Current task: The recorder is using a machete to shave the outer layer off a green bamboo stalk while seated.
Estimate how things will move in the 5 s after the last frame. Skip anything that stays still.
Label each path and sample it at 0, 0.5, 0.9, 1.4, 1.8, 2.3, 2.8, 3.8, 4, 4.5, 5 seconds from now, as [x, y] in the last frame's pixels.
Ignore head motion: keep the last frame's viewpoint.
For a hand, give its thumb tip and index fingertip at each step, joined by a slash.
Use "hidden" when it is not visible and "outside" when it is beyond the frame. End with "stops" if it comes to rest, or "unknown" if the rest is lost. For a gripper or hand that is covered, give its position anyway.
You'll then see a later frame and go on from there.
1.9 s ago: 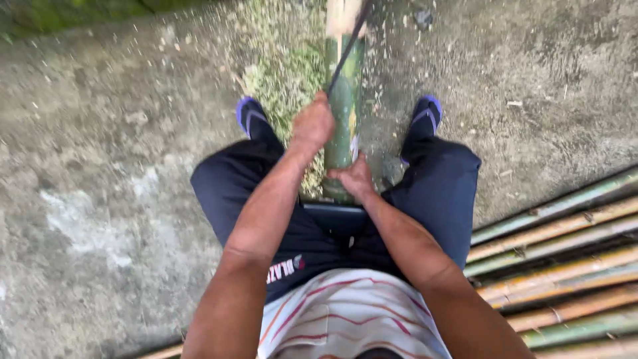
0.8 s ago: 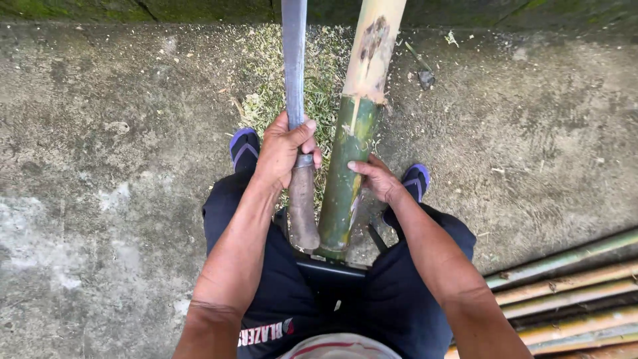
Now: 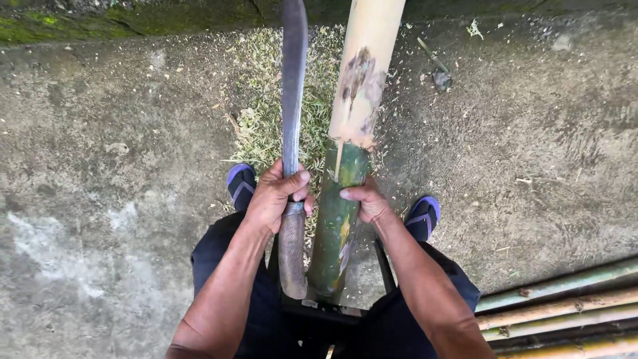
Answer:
machete with wooden handle: [290, 150] [290, 152] [264, 195] [241, 281] [275, 271] [282, 234] [288, 236] [300, 220] [261, 199] hidden hidden
thick, partly peeled green bamboo stalk: [350, 144] [354, 144] [353, 146] [346, 152] [352, 157] [352, 151] [343, 148] [332, 149] [338, 148] [344, 136] [344, 172]
left hand: [308, 173]/[303, 173] [309, 179]/[305, 175] [301, 185]/[296, 182] [288, 198]/[284, 199] [312, 206]/[307, 207] [309, 197]/[306, 196] [312, 197]/[311, 199] [296, 185]/[289, 183] [270, 164]/[272, 169] unknown
right hand: [343, 194]/[335, 172] [337, 192]/[348, 164] [339, 195]/[349, 169] [329, 244]/[340, 207] [339, 256]/[336, 224] [338, 248]/[335, 224] [318, 246]/[338, 224] [317, 249]/[352, 225] [319, 248]/[352, 226] [321, 239]/[348, 219] [318, 243]/[342, 226]

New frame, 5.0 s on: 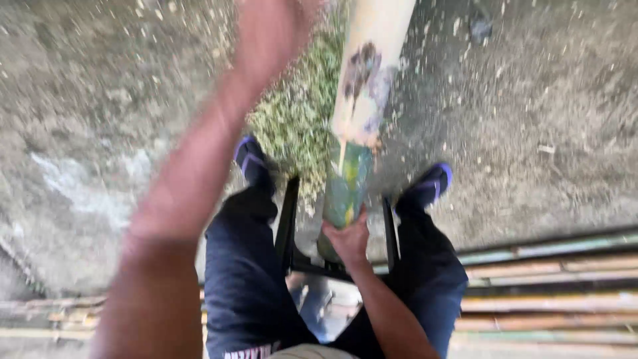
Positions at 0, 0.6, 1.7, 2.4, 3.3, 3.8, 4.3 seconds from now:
thick, partly peeled green bamboo stalk: [356, 140] [349, 148] [349, 156] [360, 152] [351, 153] [342, 141] [334, 116]
black plastic chair: [329, 277] [328, 281] [308, 313] stops
right hand: [322, 221]/[349, 200] [338, 293]/[346, 271] [330, 272]/[331, 240] [324, 264]/[351, 234] [314, 271]/[340, 243] [309, 262]/[337, 238] [289, 260]/[321, 236]

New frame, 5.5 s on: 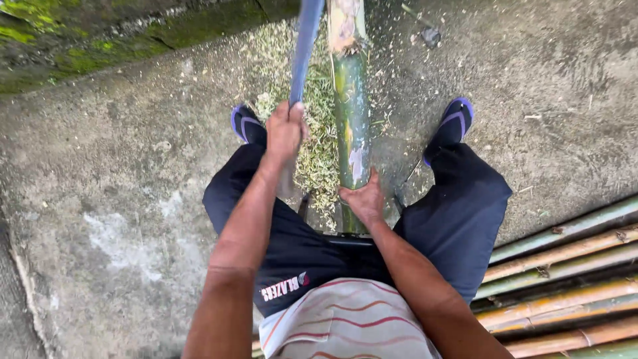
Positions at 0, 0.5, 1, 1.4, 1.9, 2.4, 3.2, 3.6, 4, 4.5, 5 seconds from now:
machete with wooden handle: [297, 90] [323, 30] [313, 59] [312, 56] [320, 46] [309, 65] [307, 51] [294, 37] [278, 28] [310, 60] [277, 28]
thick, partly peeled green bamboo stalk: [349, 70] [354, 78] [352, 78] [352, 80] [350, 77] [349, 85] stops
left hand: [302, 108]/[304, 115] [323, 48]/[310, 53] [313, 57]/[297, 61] [313, 61]/[296, 66] [307, 61]/[292, 60] [300, 68]/[289, 77] [303, 63]/[298, 69] [298, 54]/[295, 65] [292, 38]/[295, 53] [304, 66]/[294, 74] [291, 40]/[286, 53]
right hand: [341, 191]/[376, 171] [338, 196]/[366, 178] [337, 198]/[367, 179] [337, 199]/[366, 180] [339, 199]/[372, 177] [337, 199]/[370, 178] stops

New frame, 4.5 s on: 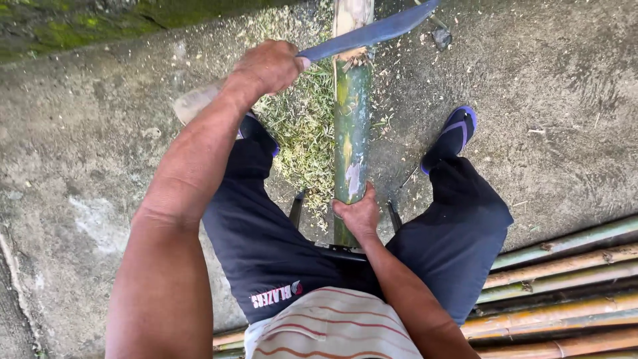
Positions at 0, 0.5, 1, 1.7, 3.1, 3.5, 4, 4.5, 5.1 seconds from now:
machete with wooden handle: [313, 54] [277, 15] [316, 60] [302, 21] [337, 64] [336, 73] [335, 98] [326, 97] [333, 86]
thick, partly peeled green bamboo stalk: [352, 74] [352, 74] [355, 75] [374, 67] [369, 70] [367, 66] [352, 64] [350, 68] [352, 62]
left hand: [306, 58]/[295, 64] [293, 27]/[287, 40] [304, 71]/[294, 72] [306, 32]/[307, 30] [320, 73]/[318, 83] [334, 91]/[336, 96] [332, 112]/[329, 110] [320, 110]/[319, 111] [331, 100]/[330, 100]

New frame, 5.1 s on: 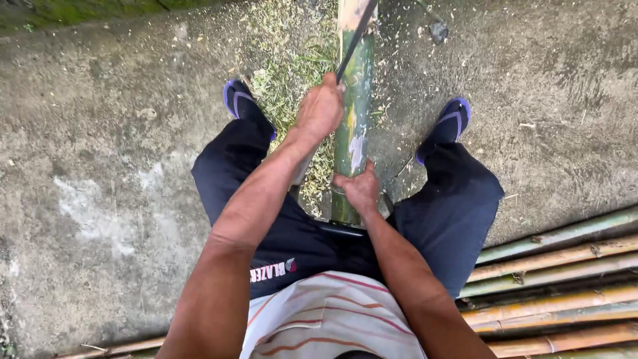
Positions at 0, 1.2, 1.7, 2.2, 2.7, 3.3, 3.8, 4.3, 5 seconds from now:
machete with wooden handle: [340, 74] [337, 76] [340, 85] [340, 72] [370, 67] [362, 53] [364, 53] [359, 70] [343, 74]
thick, partly peeled green bamboo stalk: [357, 54] [358, 54] [358, 57] [362, 54] [390, 40] [398, 44] [395, 57] [391, 56] [373, 67]
left hand: [338, 87]/[336, 87] [341, 86]/[334, 88] [331, 98]/[328, 91] [335, 95]/[334, 90] [359, 85]/[353, 89] [357, 61]/[358, 65] [356, 71]/[359, 72] [361, 81]/[352, 80] [347, 78]/[352, 83]
right hand: [335, 178]/[365, 161] [337, 177]/[366, 160] [337, 176]/[362, 156] [338, 180]/[367, 161] [358, 178]/[381, 158] [364, 180]/[384, 163] [362, 187]/[382, 170] [363, 188]/[376, 167] [352, 191]/[366, 170]

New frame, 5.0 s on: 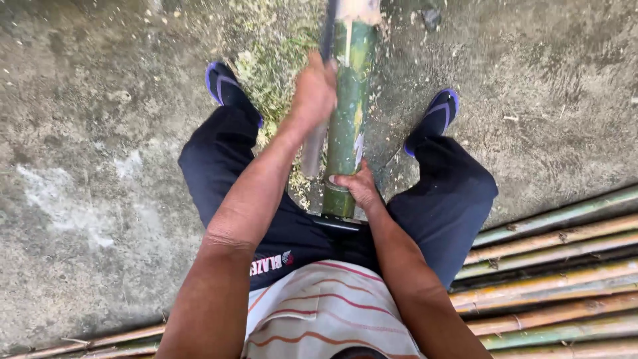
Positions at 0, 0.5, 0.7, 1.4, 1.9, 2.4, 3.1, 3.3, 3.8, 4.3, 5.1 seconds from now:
machete with wooden handle: [326, 52] [344, 73] [347, 65] [343, 71] [341, 82] [341, 71] [339, 91] [345, 87] [341, 81] [339, 87] [336, 84]
thick, partly peeled green bamboo stalk: [356, 46] [358, 42] [358, 42] [357, 37] [358, 44] [355, 38] [351, 40] [354, 42] [352, 37] [351, 30] outside
left hand: [330, 57]/[335, 63] [342, 87]/[339, 87] [349, 83]/[342, 77] [339, 93]/[335, 89] [340, 96]/[335, 93] [345, 93]/[340, 86] [335, 107]/[332, 103] [342, 106]/[336, 102] [337, 91]/[334, 93] [334, 103]/[333, 101] [339, 107]/[339, 108]
right hand: [333, 177]/[347, 155] [329, 173]/[347, 152] [330, 174]/[349, 152] [329, 171]/[350, 153] [331, 170]/[346, 149] [330, 169]/[348, 148] [328, 170]/[346, 148] [330, 170]/[345, 149] [330, 169]/[348, 148] [329, 166]/[347, 146] [329, 159]/[345, 137]

